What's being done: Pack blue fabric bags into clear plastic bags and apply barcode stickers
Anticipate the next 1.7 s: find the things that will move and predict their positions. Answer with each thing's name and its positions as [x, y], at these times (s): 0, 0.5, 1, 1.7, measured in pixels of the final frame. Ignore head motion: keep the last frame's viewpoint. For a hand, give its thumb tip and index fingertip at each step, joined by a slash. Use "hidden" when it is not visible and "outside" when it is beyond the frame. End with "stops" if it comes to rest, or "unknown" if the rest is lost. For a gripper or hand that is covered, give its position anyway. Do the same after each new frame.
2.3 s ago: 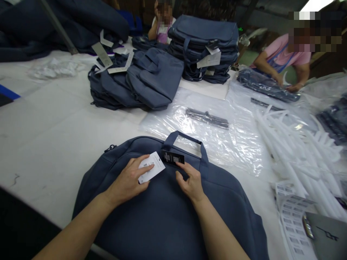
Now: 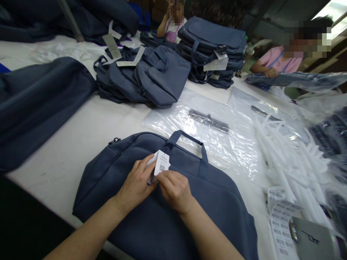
blue fabric duffel bag: [165, 202] [165, 202] [165, 202] [164, 195]
bunch of paper hang tags: [160, 165] [162, 168] [160, 161] [152, 169]
left hand: [153, 177]/[160, 159] [155, 167]/[152, 162] [157, 158]/[159, 154] [154, 181]/[165, 174]
right hand: [163, 180]/[156, 176] [155, 185]/[149, 180] [177, 173]/[178, 161] [197, 167]/[209, 138]

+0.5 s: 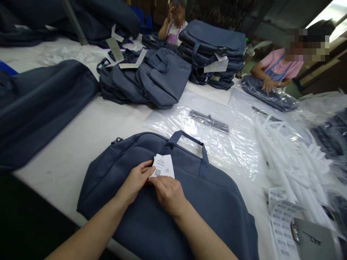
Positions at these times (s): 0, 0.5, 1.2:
blue fabric duffel bag: [165, 202] [165, 202] [164, 194]
bunch of paper hang tags: [163, 168] [160, 160] [152, 168]
left hand: [155, 167]/[153, 162] [157, 158]/[160, 153] [155, 181]/[165, 174]
right hand: [156, 184]/[150, 179] [177, 172]/[178, 161] [197, 166]/[208, 138]

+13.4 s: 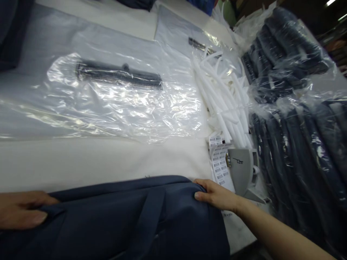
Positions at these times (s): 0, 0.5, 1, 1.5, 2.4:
blue fabric duffel bag: [130, 220] [111, 224] [109, 231] [95, 240] [150, 176]
right hand: [194, 196]/[191, 192] [191, 184]/[195, 188] [189, 178]/[192, 176] [194, 180]/[196, 169] [163, 124]/[164, 120]

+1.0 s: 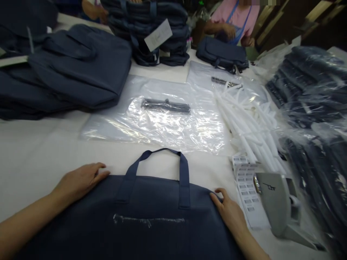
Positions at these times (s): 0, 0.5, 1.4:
blue fabric duffel bag: [144, 220] [139, 218] [178, 182]
left hand: [111, 167]/[108, 165] outside [135, 114]/[130, 121]
right hand: [212, 191]/[216, 192] [218, 190]/[220, 182] [191, 139]/[192, 136]

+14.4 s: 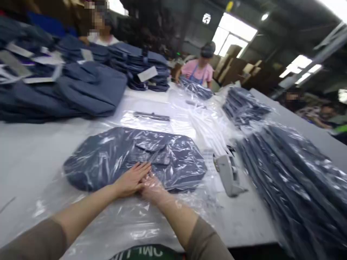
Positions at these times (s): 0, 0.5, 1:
clear plastic packing bag: [133, 184] [143, 179] [149, 180]
left hand: [148, 177]/[152, 162] [143, 201]/[154, 190] [138, 213]/[150, 196]
right hand: [137, 192]/[133, 181] [225, 230]/[239, 230] [224, 210]/[215, 210]

